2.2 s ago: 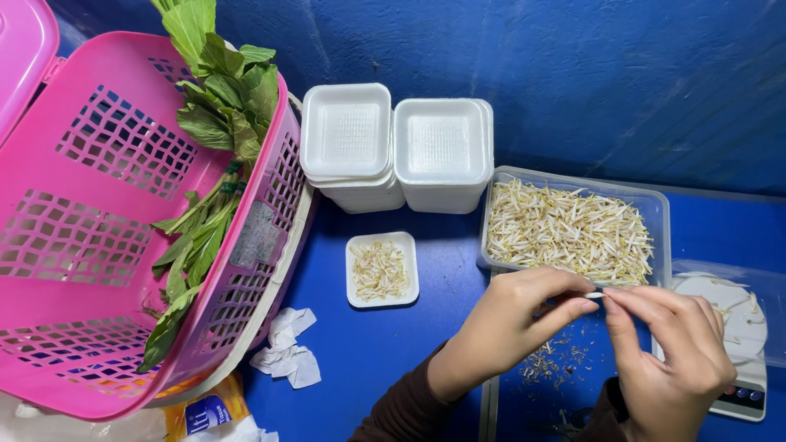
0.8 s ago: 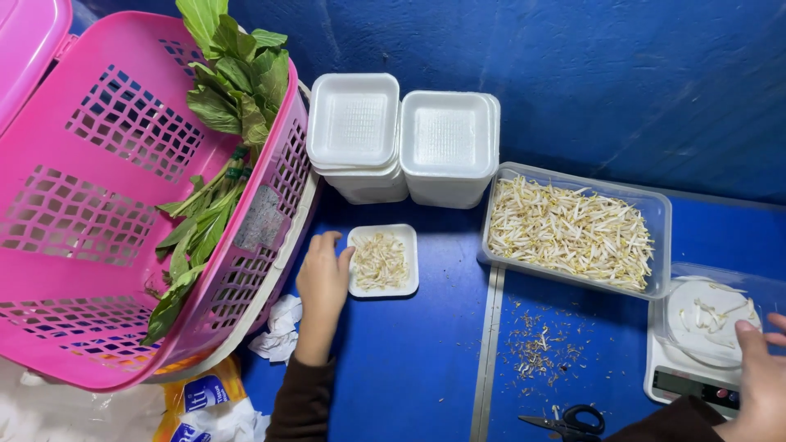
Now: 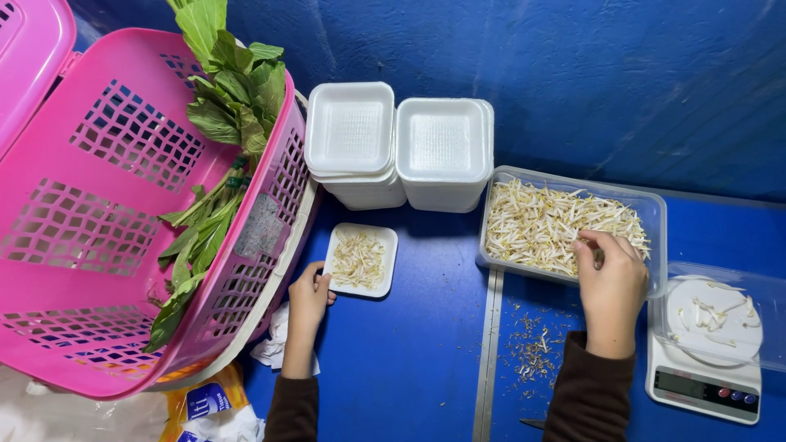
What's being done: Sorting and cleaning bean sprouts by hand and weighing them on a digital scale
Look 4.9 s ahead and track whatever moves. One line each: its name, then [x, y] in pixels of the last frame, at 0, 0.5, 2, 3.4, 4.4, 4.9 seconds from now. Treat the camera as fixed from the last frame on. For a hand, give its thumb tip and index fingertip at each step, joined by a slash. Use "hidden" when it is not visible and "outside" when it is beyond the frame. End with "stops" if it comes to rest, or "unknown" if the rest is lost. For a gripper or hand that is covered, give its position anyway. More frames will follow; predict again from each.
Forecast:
left hand: [326, 275]/[328, 266] [325, 276]/[330, 269] [564, 269]/[579, 256] [549, 327]/[578, 253] [488, 225]/[518, 217] [551, 279]/[570, 279]
right hand: [580, 245]/[580, 237] [568, 243]/[571, 233] [571, 286]/[574, 273] [558, 313]/[554, 317] [548, 252]/[547, 229] [551, 239]/[548, 226]

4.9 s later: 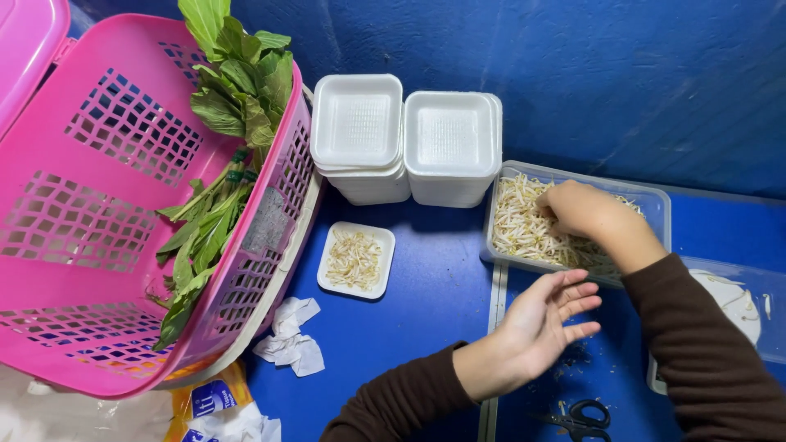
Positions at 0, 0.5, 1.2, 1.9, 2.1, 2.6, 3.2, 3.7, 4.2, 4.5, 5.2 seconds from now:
handful of bean sprouts: hidden [594, 244] [537, 278] [553, 306] [550, 304] [547, 309] [543, 303] [547, 306] [554, 313] [549, 312] [534, 293]
single bean sprout: hidden hidden hidden hidden hidden [580, 273] [570, 277] [616, 303] hidden hidden hidden
left hand: [565, 274]/[583, 274] [534, 240]/[568, 244] [538, 235]/[579, 236] [570, 262]/[595, 270] [564, 258]/[592, 274] [579, 281]/[607, 263] [570, 267]/[605, 261] [570, 265]/[609, 269] [577, 271]/[609, 278] [567, 263]/[599, 278] [555, 250]/[602, 257]
right hand: [559, 235]/[556, 222] [595, 236]/[592, 229] [557, 275]/[554, 257] [581, 273]/[575, 255] [578, 273]/[578, 263] [593, 271]/[590, 264] [631, 297]/[623, 278] [635, 301]/[635, 293] [582, 296]/[572, 270] [562, 288]/[561, 279] [643, 262]/[644, 264]

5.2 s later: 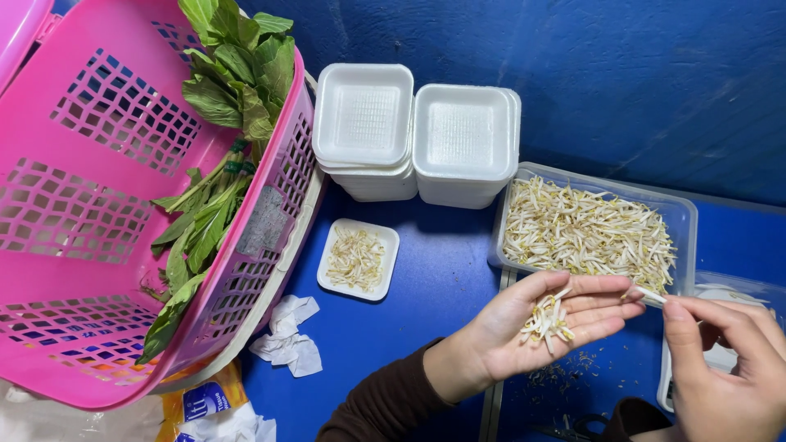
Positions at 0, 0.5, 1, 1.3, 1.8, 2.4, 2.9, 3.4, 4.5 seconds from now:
handful of bean sprouts: [547, 320] [547, 320] [542, 314] [553, 329] [536, 313] [551, 328] [551, 327] [556, 333] [557, 335]
single bean sprout: [651, 295] [630, 290] [626, 285] hidden hidden hidden hidden hidden hidden
left hand: [573, 275]/[626, 287] [574, 278]/[621, 283] [567, 268]/[618, 276] [580, 285]/[630, 295] [556, 266]/[610, 271] [570, 274]/[618, 290] [568, 268]/[622, 289] [575, 276]/[625, 297] [569, 267]/[627, 295]
right hand: [671, 293]/[672, 296] [644, 292]/[645, 294] [641, 334]/[628, 324] [645, 290]/[652, 287] [757, 314]/[757, 319] [589, 312]/[576, 290] [757, 319]/[749, 319] [621, 305]/[623, 291] [727, 289]/[730, 271]

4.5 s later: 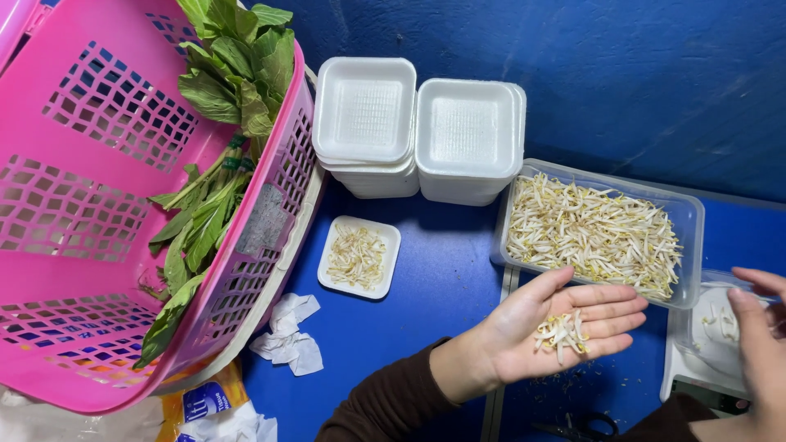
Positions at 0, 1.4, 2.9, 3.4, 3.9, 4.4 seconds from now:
handful of bean sprouts: [561, 334] [564, 329] [562, 334] [570, 342] [566, 339] [544, 316]
left hand: [574, 265]/[634, 294] [584, 274]/[631, 291] [603, 297]/[650, 303] [610, 304]/[664, 318] [604, 309]/[652, 321] [569, 269]/[629, 278]
right hand: [734, 287]/[737, 269] [610, 316]/[597, 300] [739, 318]/[731, 304] [698, 318]/[701, 312] [684, 334]/[686, 314] [665, 304]/[662, 295]

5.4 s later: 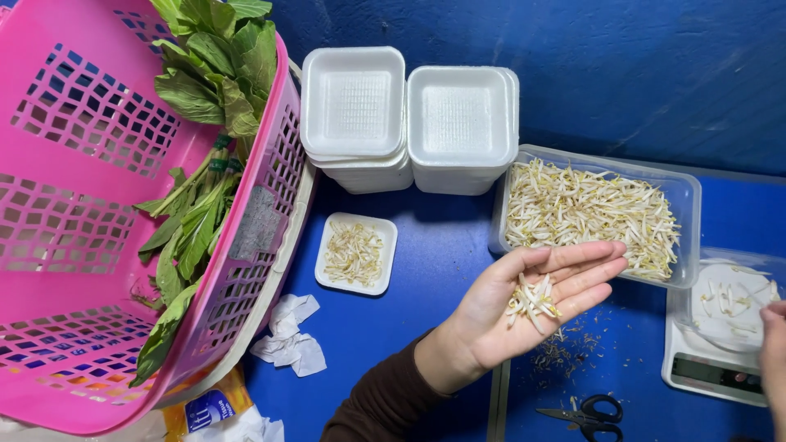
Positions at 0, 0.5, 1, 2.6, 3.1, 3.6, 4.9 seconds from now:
handful of bean sprouts: [532, 301] [546, 307] [555, 315] [652, 280] [697, 294] [743, 308] [743, 308]
left hand: [553, 254]/[610, 249] [563, 253]/[617, 260] [571, 256]/[627, 266] [661, 239]/[717, 254] outside [658, 254]/[701, 255] [518, 208]/[550, 198]
right hand: [713, 309]/[711, 307] [571, 329]/[583, 304] [624, 320]/[583, 305] unknown

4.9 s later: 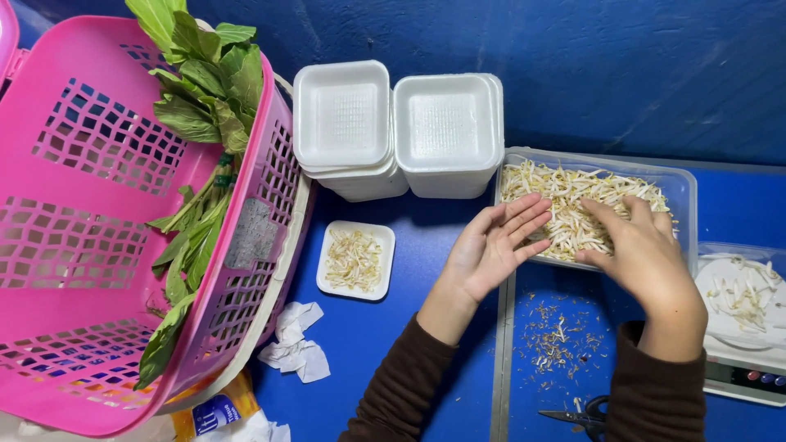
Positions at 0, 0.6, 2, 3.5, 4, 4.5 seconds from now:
handful of bean sprouts: hidden [611, 214] [515, 258] [545, 283] stops
left hand: [507, 206]/[539, 196] [505, 208]/[537, 199] [523, 219]/[531, 228] [561, 242]/[593, 234] stops
right hand: [580, 254]/[587, 202] [609, 214]/[607, 204] [509, 267]/[508, 254] [599, 243]/[610, 237] [689, 245]/[698, 248] [664, 264]/[671, 254]

